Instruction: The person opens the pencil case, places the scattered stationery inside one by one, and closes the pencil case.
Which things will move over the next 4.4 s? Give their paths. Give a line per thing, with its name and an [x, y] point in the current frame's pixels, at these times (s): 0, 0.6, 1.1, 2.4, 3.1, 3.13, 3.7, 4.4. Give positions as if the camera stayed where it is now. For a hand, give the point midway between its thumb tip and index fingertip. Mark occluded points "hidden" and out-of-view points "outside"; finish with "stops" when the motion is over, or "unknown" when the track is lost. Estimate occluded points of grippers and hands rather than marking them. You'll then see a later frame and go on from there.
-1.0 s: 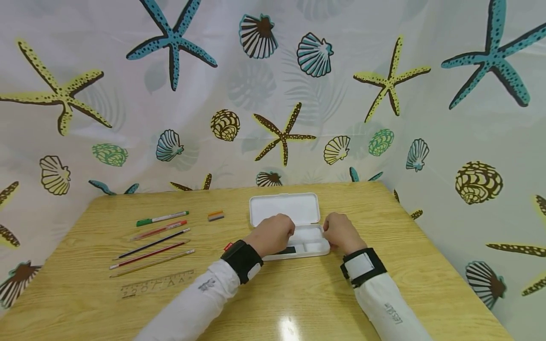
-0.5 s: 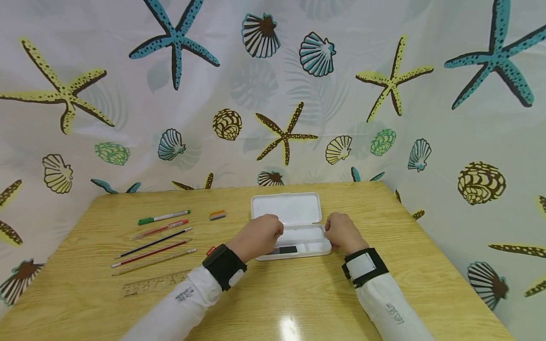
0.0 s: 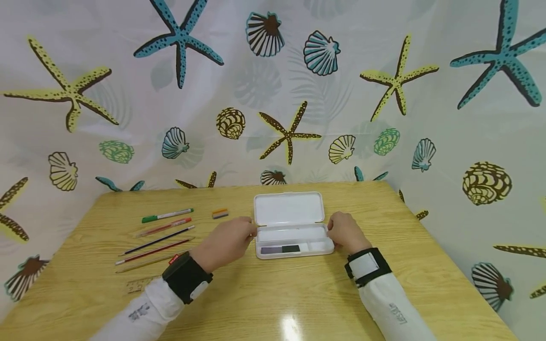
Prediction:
clear plastic ruler: [154, 281] [154, 281] [154, 281] [166, 279] [167, 279] [167, 278] [168, 269] [194, 249]
left hand: [256, 235] [194, 245] [175, 264] [176, 277] [173, 273] [173, 273] [174, 266] [200, 244]

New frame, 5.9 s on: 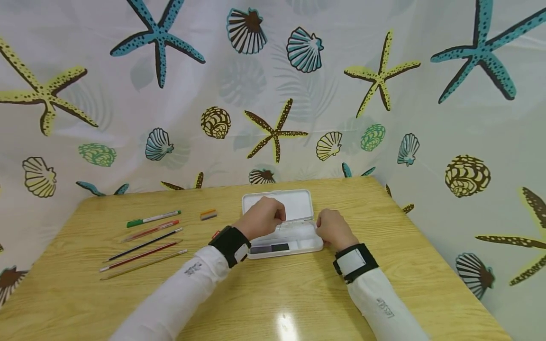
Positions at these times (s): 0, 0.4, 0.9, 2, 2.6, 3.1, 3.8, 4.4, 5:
clear plastic ruler: [280, 224] [280, 229] [279, 234] stops
left hand: [284, 220] [283, 221] [278, 226] [278, 231] [243, 225] [194, 231] [163, 247] [166, 255] [166, 257]

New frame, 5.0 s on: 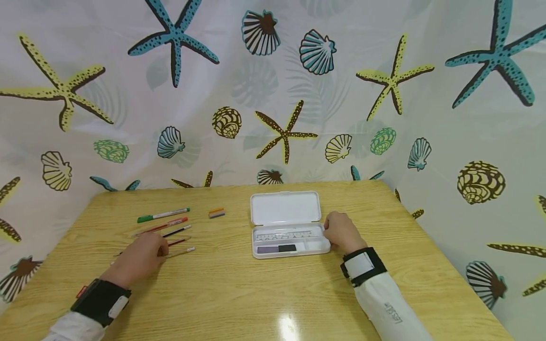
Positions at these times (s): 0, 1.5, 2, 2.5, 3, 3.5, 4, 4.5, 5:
tan wooden pencil: [166, 257] [199, 232] [243, 214] [275, 205] [285, 210] [289, 226] [293, 233] stops
left hand: [175, 254] [210, 229] [249, 212] [280, 204] [294, 210] [297, 224] [300, 229] stops

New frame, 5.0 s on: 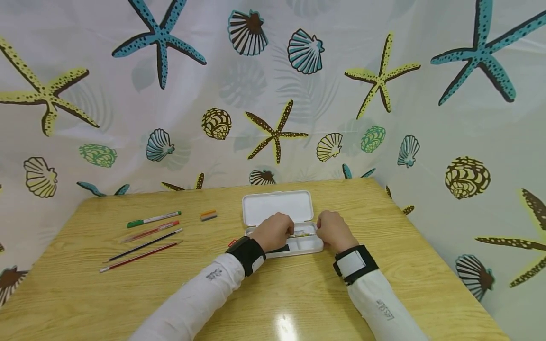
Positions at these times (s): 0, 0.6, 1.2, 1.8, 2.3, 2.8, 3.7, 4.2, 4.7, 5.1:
left hand: [291, 231] [288, 231] [280, 229] [252, 228] [211, 233] [174, 237] [164, 246] stops

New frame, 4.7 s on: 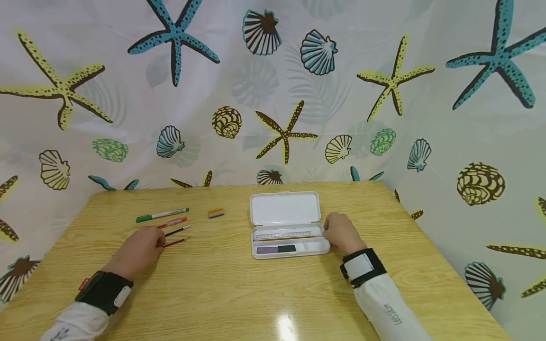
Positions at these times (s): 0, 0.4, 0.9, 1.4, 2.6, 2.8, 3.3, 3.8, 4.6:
red pencil: [162, 247] [162, 249] [162, 249] [166, 247] [219, 218] [234, 214] [264, 213] [282, 224] [296, 233]
left hand: [173, 245] [172, 245] [173, 242] [179, 240] [232, 215] [243, 212] [271, 212] [288, 222] [298, 231]

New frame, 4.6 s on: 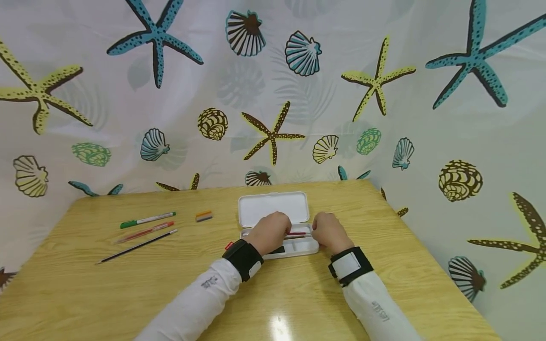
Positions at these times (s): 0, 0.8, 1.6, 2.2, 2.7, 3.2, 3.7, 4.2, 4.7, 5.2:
left hand: [287, 231] [287, 232] [285, 231] [268, 221] [227, 195] [188, 191] [156, 197] [159, 212] [164, 229] [164, 233]

